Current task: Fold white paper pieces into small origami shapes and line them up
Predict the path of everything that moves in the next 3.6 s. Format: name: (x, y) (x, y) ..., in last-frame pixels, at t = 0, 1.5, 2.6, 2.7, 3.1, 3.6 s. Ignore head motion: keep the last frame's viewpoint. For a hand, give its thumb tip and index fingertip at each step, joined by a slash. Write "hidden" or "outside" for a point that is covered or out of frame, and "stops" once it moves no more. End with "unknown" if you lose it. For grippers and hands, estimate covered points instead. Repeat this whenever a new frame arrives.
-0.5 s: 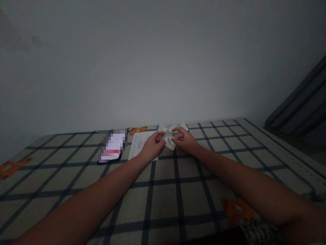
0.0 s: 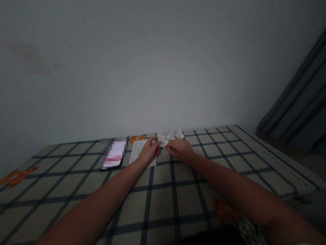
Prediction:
small folded white origami shape: (164, 143) (192, 135) stops
single white printed paper sheet: (139, 150) (139, 150) (145, 146) (143, 146) (152, 139) (157, 135)
stack of white printed paper: (138, 153) (138, 153) (144, 152) (145, 154) (149, 160) (147, 159)
left hand: (161, 142)/(160, 138) (164, 142)/(165, 141) (137, 133)/(140, 134) unknown
right hand: (168, 150)/(167, 148) (167, 139)/(169, 139) (151, 150)/(154, 149) (151, 148)/(154, 147) (159, 139)/(157, 137) (167, 132)/(166, 130)

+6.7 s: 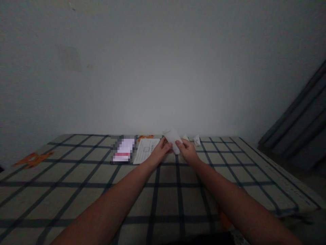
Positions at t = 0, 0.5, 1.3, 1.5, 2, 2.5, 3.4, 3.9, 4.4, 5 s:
single white printed paper sheet: (173, 140) (168, 144) (169, 147) (170, 148) (170, 150) (170, 152) (171, 152) (171, 152) (171, 147) (171, 145)
left hand: (172, 143)/(172, 137) (171, 145)/(169, 143) (171, 147)/(170, 144) (172, 147)/(171, 144) (169, 144)/(169, 146) (167, 142)/(167, 145) (165, 141)/(166, 142) (164, 140)/(165, 142) (167, 143)/(165, 148) (167, 143)/(166, 148)
right hand: (176, 143)/(174, 145) (174, 147)/(174, 147) (176, 145)/(176, 148) stops

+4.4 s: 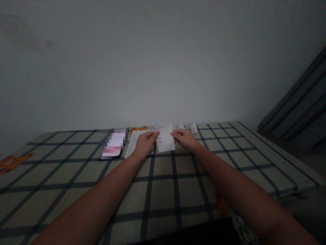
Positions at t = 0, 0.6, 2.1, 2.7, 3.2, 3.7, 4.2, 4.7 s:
single white printed paper sheet: (165, 137) (165, 135) (163, 127) (161, 126) (165, 130) (168, 127) (164, 132) (165, 134)
right hand: (171, 133)/(172, 138) (171, 134)/(172, 139) (171, 135)/(169, 131) (170, 138)/(166, 132) (172, 134)/(171, 138) (174, 132)/(174, 136) (171, 137)/(172, 141) (171, 136)/(173, 139)

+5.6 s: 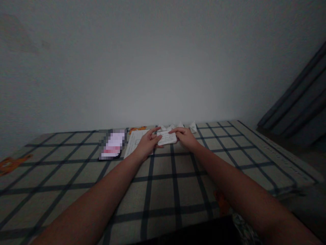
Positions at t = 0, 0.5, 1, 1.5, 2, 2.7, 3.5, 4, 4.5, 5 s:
single white printed paper sheet: (167, 137) (169, 137) (166, 140) (166, 142) (166, 143) (167, 144) (167, 146) (166, 143) (165, 138) (165, 136)
left hand: (163, 137)/(161, 129) (165, 138)/(164, 130) (162, 134)/(162, 134) (162, 135)/(164, 136) (162, 135)/(163, 135) (163, 138)/(164, 139) (164, 139)/(165, 139) (163, 136)/(164, 139) (163, 137)/(160, 146) (163, 136)/(162, 143)
right hand: (176, 134)/(169, 134) (170, 133)/(170, 134) (168, 136)/(170, 139) (169, 134)/(172, 139) (169, 135)/(172, 139) (169, 135)/(172, 140) (170, 134)/(173, 141) (169, 136)/(171, 140) (169, 134)/(171, 137) (169, 135)/(172, 136)

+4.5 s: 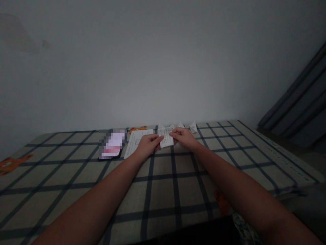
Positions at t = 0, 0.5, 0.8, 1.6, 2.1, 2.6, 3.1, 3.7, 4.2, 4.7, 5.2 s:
single white printed paper sheet: (166, 137) (166, 136) (164, 134) (164, 137) (166, 142) (166, 142) (168, 147) (165, 145) (164, 143) (160, 140) (166, 145)
left hand: (163, 137)/(160, 146) (163, 136)/(162, 143) (162, 134)/(161, 142) (160, 134)/(162, 136) (164, 138)/(166, 138) (163, 136)/(167, 137) (167, 141)/(168, 142) (164, 140)/(165, 140) (162, 138)/(162, 139) (158, 135)/(158, 137) (164, 139)/(165, 139)
right hand: (169, 134)/(171, 137) (169, 135)/(172, 136) (169, 135)/(168, 135) (169, 133)/(171, 137) (169, 136)/(170, 138) (169, 137)/(170, 136) (169, 141)/(169, 141) (170, 141)/(170, 141) (170, 138)/(170, 138) (172, 136)/(173, 137) (168, 140)/(169, 141)

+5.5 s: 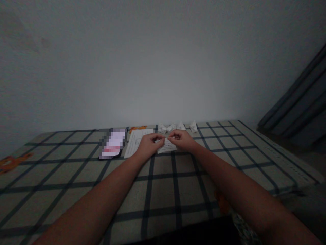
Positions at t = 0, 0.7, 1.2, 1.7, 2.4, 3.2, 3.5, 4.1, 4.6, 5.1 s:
single white printed paper sheet: (167, 146) (171, 139) (170, 137) (170, 133) (168, 135) stops
left hand: (164, 140)/(165, 139) (161, 137)/(162, 134) (165, 138)/(166, 141) (164, 136)/(164, 141) (161, 134)/(163, 129) (162, 134)/(165, 135) (161, 133)/(163, 134) (160, 133)/(163, 133) (161, 134)/(165, 130) (161, 136)/(165, 132)
right hand: (169, 139)/(169, 140) (173, 133)/(174, 135) (174, 131)/(174, 132) (173, 129)/(176, 132) (172, 131)/(172, 133) (172, 132)/(172, 134) (170, 135)/(170, 128) (169, 138)/(168, 138) (170, 137)/(174, 138) (173, 136)/(172, 137)

